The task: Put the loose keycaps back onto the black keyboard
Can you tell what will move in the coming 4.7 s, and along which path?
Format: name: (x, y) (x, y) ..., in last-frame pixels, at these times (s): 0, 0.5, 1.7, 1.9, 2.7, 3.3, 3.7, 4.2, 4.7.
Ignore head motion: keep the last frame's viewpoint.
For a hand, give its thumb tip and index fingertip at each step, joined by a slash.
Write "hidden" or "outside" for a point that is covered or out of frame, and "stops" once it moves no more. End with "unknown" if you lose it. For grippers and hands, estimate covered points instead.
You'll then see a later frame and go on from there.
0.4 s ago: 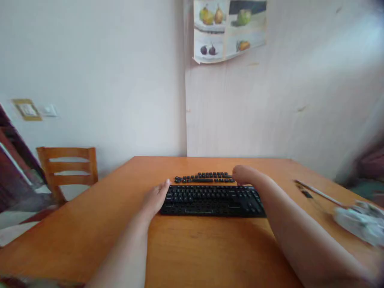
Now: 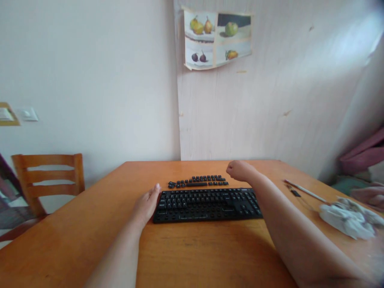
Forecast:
small black keycap: (194, 178) (194, 178) (194, 178) (193, 178) (194, 179) (186, 186) (188, 201) (188, 204) (188, 204)
right hand: (229, 171)/(230, 175) (220, 164)/(219, 167) (195, 177)/(194, 177) (195, 177)/(195, 176) (196, 179)/(196, 179) (190, 187)/(191, 188) (192, 203)/(192, 203) (192, 206)/(193, 206) (192, 205)/(194, 206)

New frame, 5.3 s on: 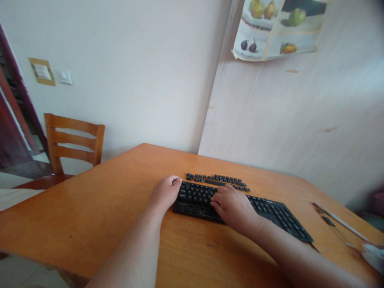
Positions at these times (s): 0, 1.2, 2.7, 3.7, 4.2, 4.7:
small black keycap: (216, 176) (216, 176) (216, 176) (215, 175) (218, 175) (218, 200)
right hand: (214, 202)/(217, 207) (221, 206)/(217, 206) (220, 175)/(218, 175) (216, 177)/(216, 176) (221, 177)/(219, 177) (222, 204)/(220, 205)

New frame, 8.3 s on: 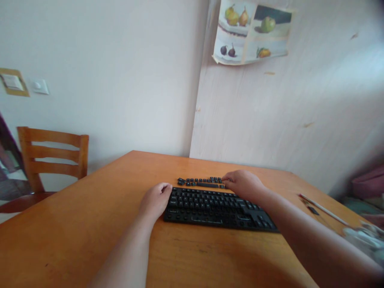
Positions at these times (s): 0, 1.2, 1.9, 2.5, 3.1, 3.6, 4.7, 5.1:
small black keycap: (212, 178) (211, 177) (211, 174) (214, 203) stops
right hand: (226, 183)/(224, 185) (213, 177)/(212, 176) (213, 175)/(212, 174) (218, 205)/(215, 205) (217, 208)/(218, 211) (217, 207)/(221, 215) (218, 210)/(221, 217) (219, 206)/(223, 214)

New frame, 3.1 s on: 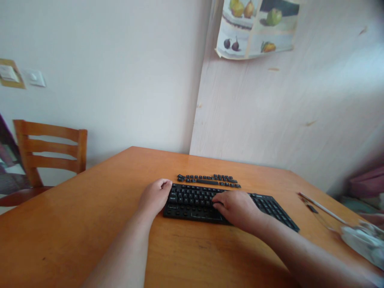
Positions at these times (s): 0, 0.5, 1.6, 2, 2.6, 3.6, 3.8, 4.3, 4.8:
right hand: (217, 205)/(218, 208) (217, 204)/(220, 212) (218, 207)/(220, 214) (219, 203)/(223, 211) (221, 204)/(224, 213) (219, 175)/(217, 174) (217, 176)/(215, 175) (215, 176)/(215, 175) (217, 173)/(216, 173)

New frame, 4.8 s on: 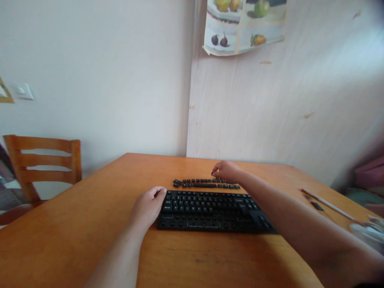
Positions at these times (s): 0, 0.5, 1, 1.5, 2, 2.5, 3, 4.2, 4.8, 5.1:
small black keycap: (212, 174) (217, 206) (216, 209) stops
right hand: (214, 176)/(214, 175) (222, 209)/(219, 208) (220, 212)/(220, 213) (219, 210)/(223, 217) (220, 211)/(224, 219) (226, 210)/(226, 218) (227, 214)/(227, 220) (233, 178)/(228, 179) (221, 177)/(219, 176) (219, 178)/(218, 177)

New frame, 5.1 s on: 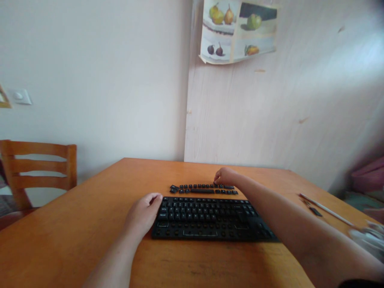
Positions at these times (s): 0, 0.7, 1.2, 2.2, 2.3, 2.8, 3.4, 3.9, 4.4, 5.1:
small black keycap: (215, 183) (215, 183) (216, 183) (219, 205) (219, 212) (219, 217) stops
right hand: (217, 183)/(216, 183) (217, 183)/(216, 183) (217, 183)/(217, 184) (222, 205)/(219, 204) (224, 213)/(221, 212) (224, 218)/(222, 219) (224, 219)/(228, 225) (227, 226)/(223, 222) (232, 233)/(219, 216) (232, 225)/(226, 227)

